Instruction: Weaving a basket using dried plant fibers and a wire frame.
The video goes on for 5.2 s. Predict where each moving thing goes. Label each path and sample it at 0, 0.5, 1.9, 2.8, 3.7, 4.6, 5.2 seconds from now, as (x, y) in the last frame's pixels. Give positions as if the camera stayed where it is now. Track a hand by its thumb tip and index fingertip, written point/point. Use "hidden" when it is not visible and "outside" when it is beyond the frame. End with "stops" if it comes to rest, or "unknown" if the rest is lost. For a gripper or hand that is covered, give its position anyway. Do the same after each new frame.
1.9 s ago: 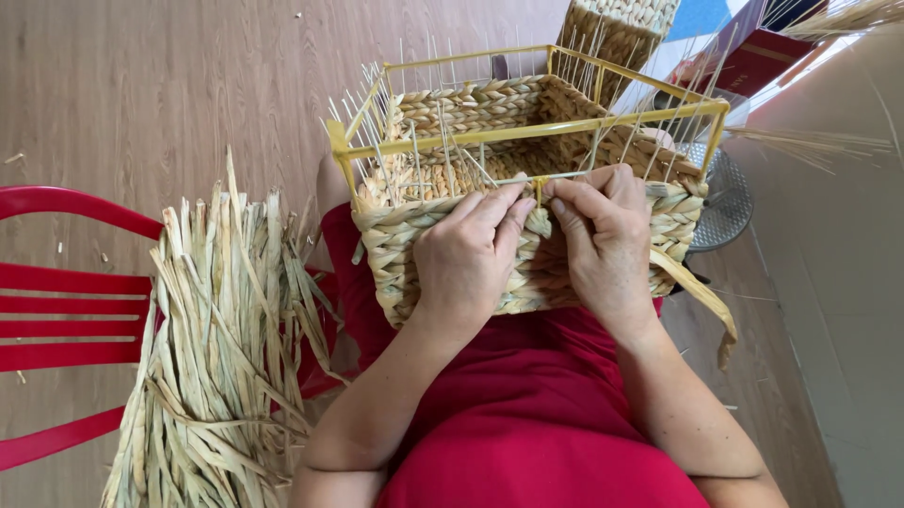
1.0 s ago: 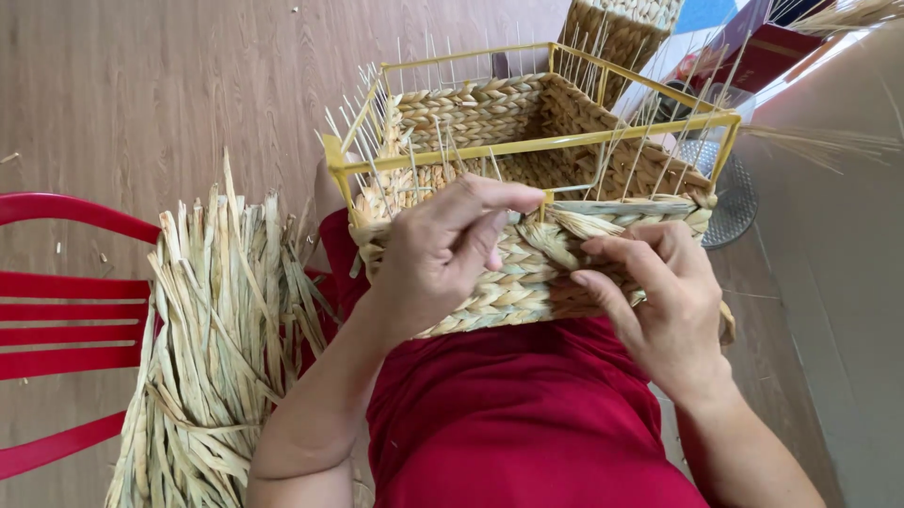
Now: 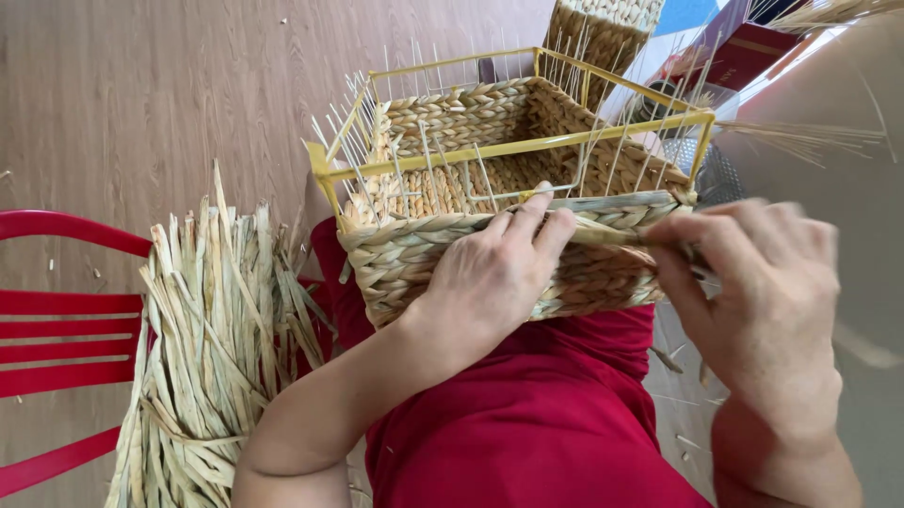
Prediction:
wide dried fiber strand: (621, 222) (584, 256) (580, 250) (753, 277) (614, 203) (627, 217) (667, 252)
thin dried fiber strand: (621, 240) (730, 253) (697, 211) (610, 201) (635, 279) (777, 172) (791, 185)
left hand: (541, 246)/(557, 210) (548, 231)/(550, 214) (558, 203)/(555, 194) (566, 221)/(569, 196) (575, 207)/(577, 193) (597, 210)/(590, 200) (612, 203)/(613, 184)
right hand: (646, 260)/(659, 246) (567, 216)/(578, 199) (583, 279)/(610, 229) (620, 210)/(618, 192) (625, 217)/(643, 208) (631, 221)/(635, 200) (672, 207)/(699, 171)

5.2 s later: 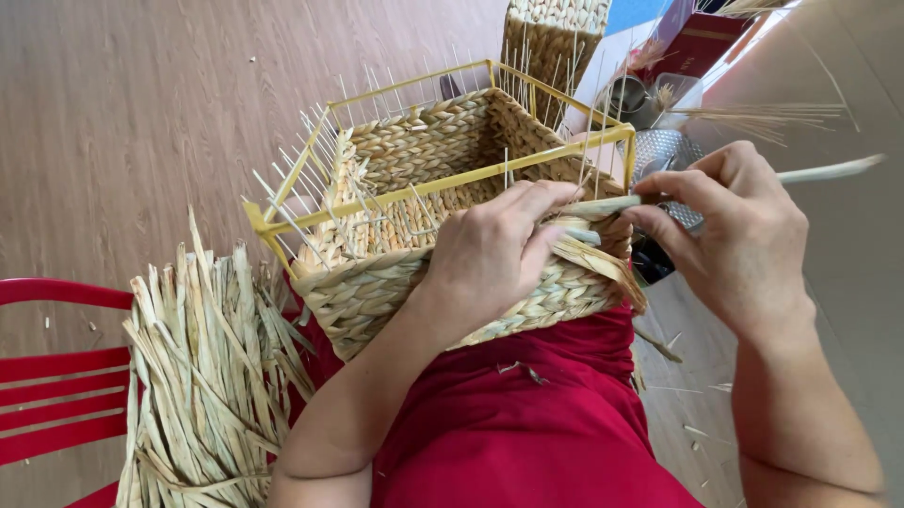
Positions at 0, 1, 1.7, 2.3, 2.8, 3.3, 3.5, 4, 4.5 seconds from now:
wide dried fiber strand: (610, 268) (613, 218) (726, 170) (623, 221) (658, 202) (610, 218) (594, 230) (630, 255) (629, 248)
thin dried fiber strand: (734, 185) (778, 208) (590, 248) (633, 302) (604, 268) (738, 149) (698, 108) (652, 192) (679, 184)
left hand: (563, 218)/(562, 199) (586, 232)/(575, 206) (555, 213)/(554, 194) (600, 205)/(603, 187) (561, 232)/(564, 185) (589, 216)/(580, 203) (577, 209)/(575, 190) (602, 195)/(603, 185) (582, 217)/(584, 156)
right hand: (628, 213)/(649, 176) (604, 236)/(612, 218) (679, 176)/(664, 185) (645, 237)/(648, 199) (630, 274)/(645, 244) (624, 220)/(622, 199) (605, 209)/(609, 189) (657, 199)/(681, 178) (649, 238)/(664, 221)

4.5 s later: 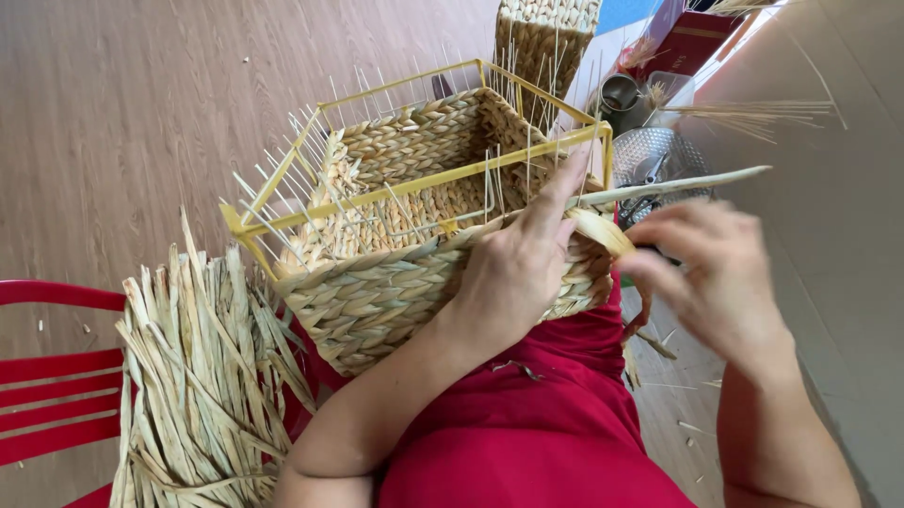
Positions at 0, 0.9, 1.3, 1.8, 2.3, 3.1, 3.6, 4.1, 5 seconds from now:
wide dried fiber strand: (621, 251) (669, 75) (766, 143) (366, 189) (472, 169) (671, 144) (782, 177) (739, 363) (628, 368)
thin dried fiber strand: (671, 186) (647, 284) (675, 277) (678, 255) (692, 247) (733, 239) (733, 239) (727, 243) (610, 97)
left hand: (574, 221)/(574, 160) (610, 239)/(587, 204) (602, 212)/(576, 170) (598, 193)/(588, 168) (583, 178)/(580, 164) (396, 226)/(390, 206) (601, 233)/(608, 210) (630, 216)/(633, 187) (604, 193)/(598, 155)
right hand: (642, 239)/(657, 223) (604, 188)/(593, 161) (621, 174)/(634, 165) (622, 146)/(642, 141) (639, 177)/(626, 167) (719, 151)/(697, 159) outside (807, 258)/(770, 236) (610, 168)/(623, 139)

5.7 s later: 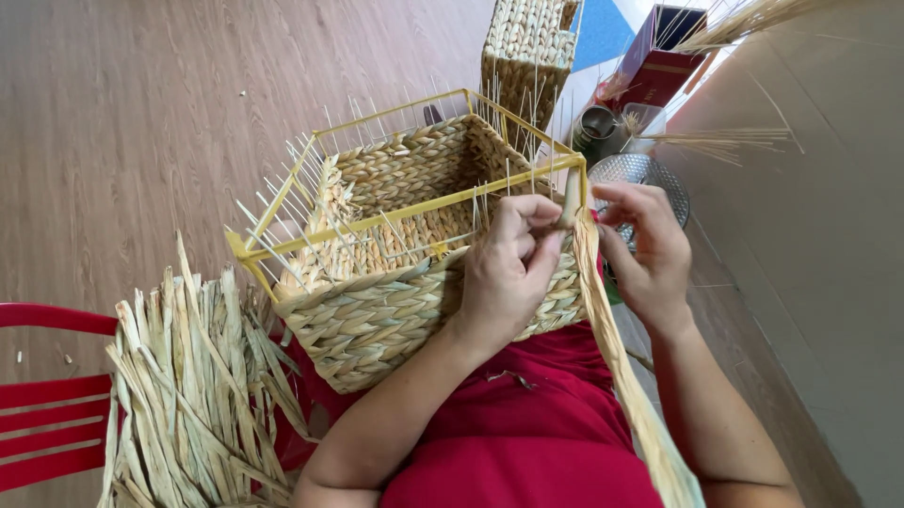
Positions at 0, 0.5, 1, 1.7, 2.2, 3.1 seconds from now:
wide dried fiber strand: (621, 367) (582, 370) (653, 331) (383, 259) (356, 347) (314, 412)
thin dried fiber strand: (571, 195) (538, 257) (545, 257) (555, 256) (570, 238) hidden
left hand: (557, 231)/(548, 207) (544, 261)/(549, 240) (565, 210)/(558, 175) (492, 242)/(476, 214) (570, 297)/(539, 244) (544, 247)/(533, 224)
right hand: (596, 228)/(603, 188) (579, 210)/(572, 188) (582, 189)/(580, 178) (569, 208)/(570, 187) (606, 192)/(605, 173) (553, 213)/(549, 203)

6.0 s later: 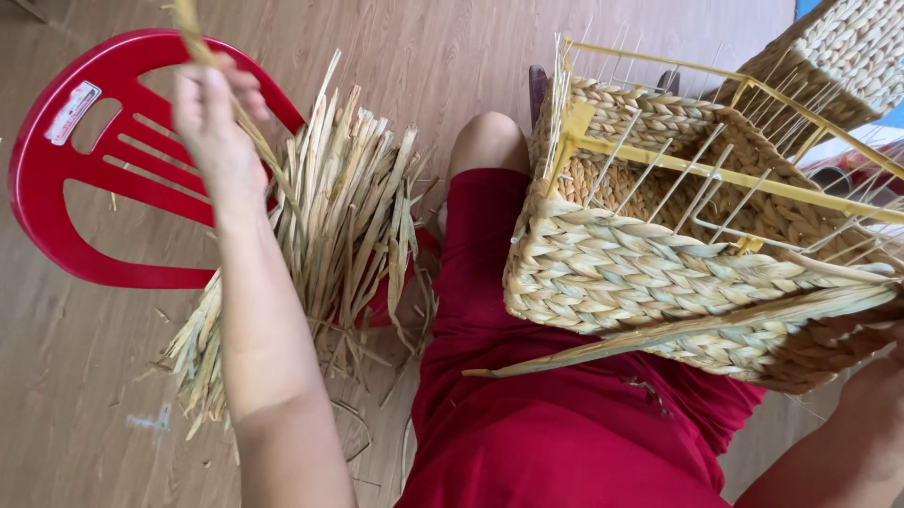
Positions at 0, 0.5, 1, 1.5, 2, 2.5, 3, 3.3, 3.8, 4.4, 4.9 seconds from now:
woven basket with yellow wire frame: hidden hidden (782, 207) (782, 207) (707, 236) (690, 227) (696, 230) (698, 227) (712, 229) (755, 203) (769, 197)
wide dried fiber strand: (678, 330) (678, 330) (678, 330) (678, 330) (685, 345) (654, 340) (663, 340) (666, 337) (678, 339) (668, 275) (668, 275)
yellowish dried fiber strand: (237, 110) (115, 141) (706, 333) (719, 337) (410, 119) hidden hidden hidden hidden hidden hidden
long pale dried fiber strand: hidden hidden hidden hidden hidden hidden hidden (356, 158) (333, 66) (715, 289) (842, 302)
left hand: (209, 70)/(229, 70) (284, 40)/(266, 55) (638, 320)/(649, 297) (693, 339)/(717, 288) (397, 139)/(405, 133) (349, 147)/(344, 140) (337, 141)/(330, 137) (391, 147)/(379, 141) (343, 30)/(342, 30) (691, 287)/(682, 254) (811, 320)/(867, 289)

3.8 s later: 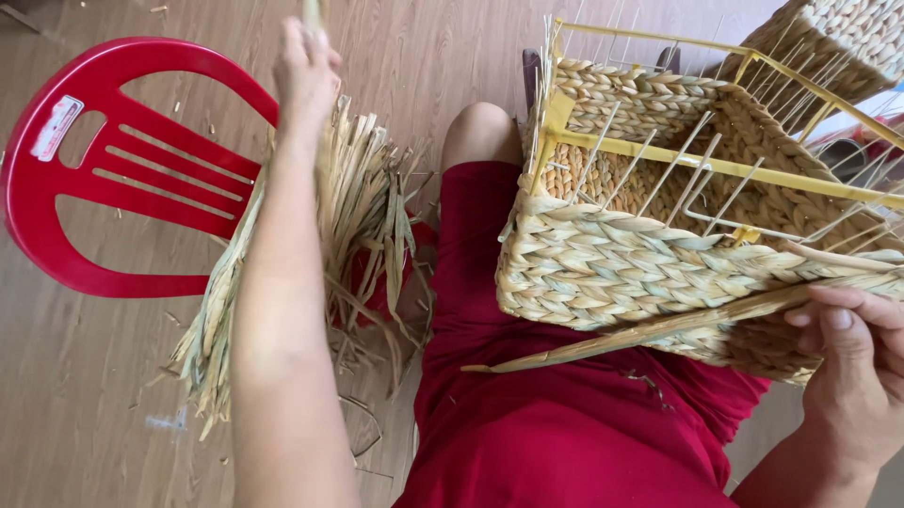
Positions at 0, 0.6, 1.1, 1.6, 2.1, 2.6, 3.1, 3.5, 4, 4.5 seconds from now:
woven basket with yellow wire frame: (703, 212) (737, 183) (753, 176) (775, 165) (757, 164) (736, 166) (737, 165) (736, 170) (719, 172) (717, 177)
wide dried fiber strand: (671, 326) (651, 264) stops
long pale dried fiber strand: (316, 71) (701, 274) (836, 280) (848, 256) (608, 346) (843, 236) (861, 242) (854, 256) (559, 370) (521, 207)
left hand: (323, 34)/(322, 33) (676, 274)/(666, 240) (806, 300)/(861, 265) (832, 256)/outside (824, 297)/(861, 255) (856, 245)/(866, 226) (844, 249)/(860, 217) (821, 275)/(872, 229) (781, 268)/(814, 230) (748, 182)/(765, 220)
right hand: (837, 317)/(824, 311) (794, 346)/(842, 303) (894, 300)/outside (876, 284)/(895, 272) (825, 284)/(834, 283) (860, 261)/(877, 256) (833, 291)/(868, 285) (873, 212)/(880, 208) (893, 226)/(899, 218) (807, 235)/(832, 216)

